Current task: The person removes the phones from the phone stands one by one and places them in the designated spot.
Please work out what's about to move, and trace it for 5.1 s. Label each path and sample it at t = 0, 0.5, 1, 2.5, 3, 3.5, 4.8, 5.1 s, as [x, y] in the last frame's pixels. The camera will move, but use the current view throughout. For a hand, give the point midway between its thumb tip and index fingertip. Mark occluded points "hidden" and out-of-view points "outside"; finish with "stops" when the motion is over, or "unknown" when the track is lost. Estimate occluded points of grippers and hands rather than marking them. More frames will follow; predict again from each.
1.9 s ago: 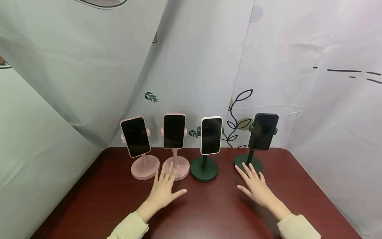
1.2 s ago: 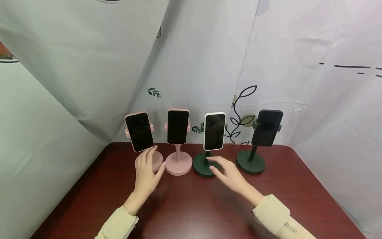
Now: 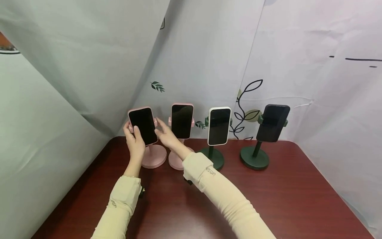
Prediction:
smartphone in pink case: [143, 126] [141, 133] [164, 142] [216, 161] [211, 162] [214, 164] [216, 170] [214, 170]
pink phone stand: [151, 149] [149, 156] [170, 172] [214, 185] [210, 186] [210, 185] [209, 181] [207, 180]
left hand: [128, 123] [125, 129] [151, 140] [198, 164] stops
right hand: [151, 123] [149, 130] [174, 140] [222, 148] [195, 145] [203, 150] [209, 160] [207, 159]

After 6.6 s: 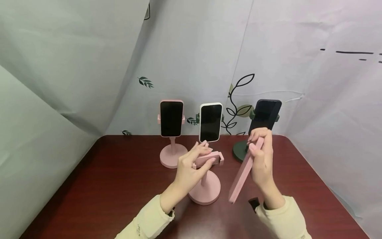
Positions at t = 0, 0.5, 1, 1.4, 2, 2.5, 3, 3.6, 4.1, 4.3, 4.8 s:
smartphone in pink case: [245, 171] [240, 182] [236, 190] stops
pink phone stand: [205, 179] [205, 179] [205, 178] [205, 179] [205, 178] [204, 178] [204, 177] [204, 178] [186, 177] [171, 175] [138, 161]
left hand: [210, 158] [211, 157] [211, 157] [211, 157] [211, 156] [213, 161] [205, 161] [206, 163] [184, 160] [166, 157] [127, 140]
right hand: [248, 145] [226, 161] [221, 170] [220, 173] [219, 175] [218, 172] [215, 171] [209, 173] [209, 178] stops

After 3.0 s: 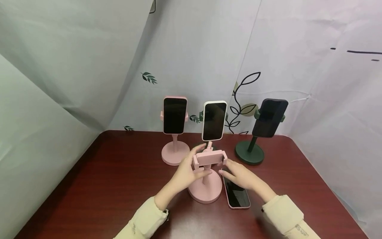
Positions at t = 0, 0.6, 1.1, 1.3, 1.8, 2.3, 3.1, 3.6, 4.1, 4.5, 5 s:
pink phone stand: [206, 177] [206, 177] [188, 176] [173, 174] [140, 158] [135, 150] stops
left hand: [207, 160] [208, 162] [186, 158] [168, 155] [129, 136] [124, 132] [129, 143] [145, 155] [157, 124] [157, 113] [158, 117]
right hand: [217, 171] [212, 172] [211, 177] [212, 178] [214, 178] [215, 179] [212, 180] [196, 172] [184, 135] [184, 118] [182, 121]

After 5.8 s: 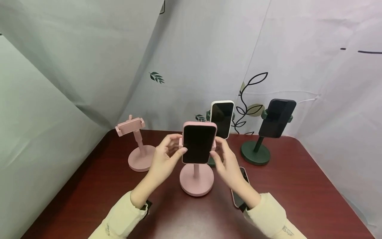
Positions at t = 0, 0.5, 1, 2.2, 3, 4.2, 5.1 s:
smartphone in pink case: [198, 143] [209, 152] [210, 152] [208, 151] [210, 152] [213, 153] [213, 157]
pink phone stand: [196, 170] [203, 179] [203, 178] [204, 179] [205, 178] [204, 180] [203, 181]
left hand: [181, 144] [192, 154] [194, 153] [194, 154] [192, 156] [189, 158] [193, 158]
right hand: [207, 146] [218, 157] [223, 155] [194, 134] [194, 134] [202, 138] [207, 143]

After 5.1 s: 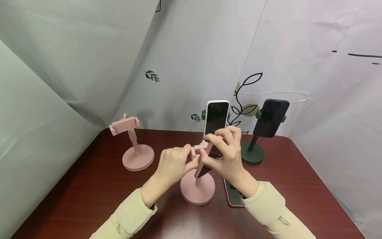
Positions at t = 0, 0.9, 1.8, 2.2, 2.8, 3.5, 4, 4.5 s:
smartphone in pink case: [208, 157] [203, 167] [240, 180] [253, 168] [262, 167] [262, 180] [260, 183] [261, 189]
pink phone stand: [198, 180] [198, 180] [205, 177] stops
left hand: [189, 157] [189, 158] [197, 155] [215, 150] [216, 153] stops
right hand: [203, 142] [206, 150] [254, 155] [264, 145] [255, 148] [248, 163] [246, 164] [245, 172]

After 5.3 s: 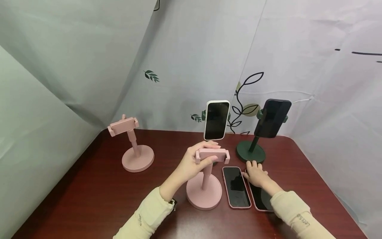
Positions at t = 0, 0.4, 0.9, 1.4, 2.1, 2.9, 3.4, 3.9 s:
pink phone stand: [206, 178] [206, 178] [206, 178] [205, 178] [178, 147] [174, 142] stops
left hand: [215, 155] [213, 153] [208, 165] [207, 167] [177, 134] [172, 127] [168, 128] [193, 123]
right hand: [244, 173] [241, 167] [222, 176] [215, 184] [213, 186] [217, 184] [226, 163] [236, 123]

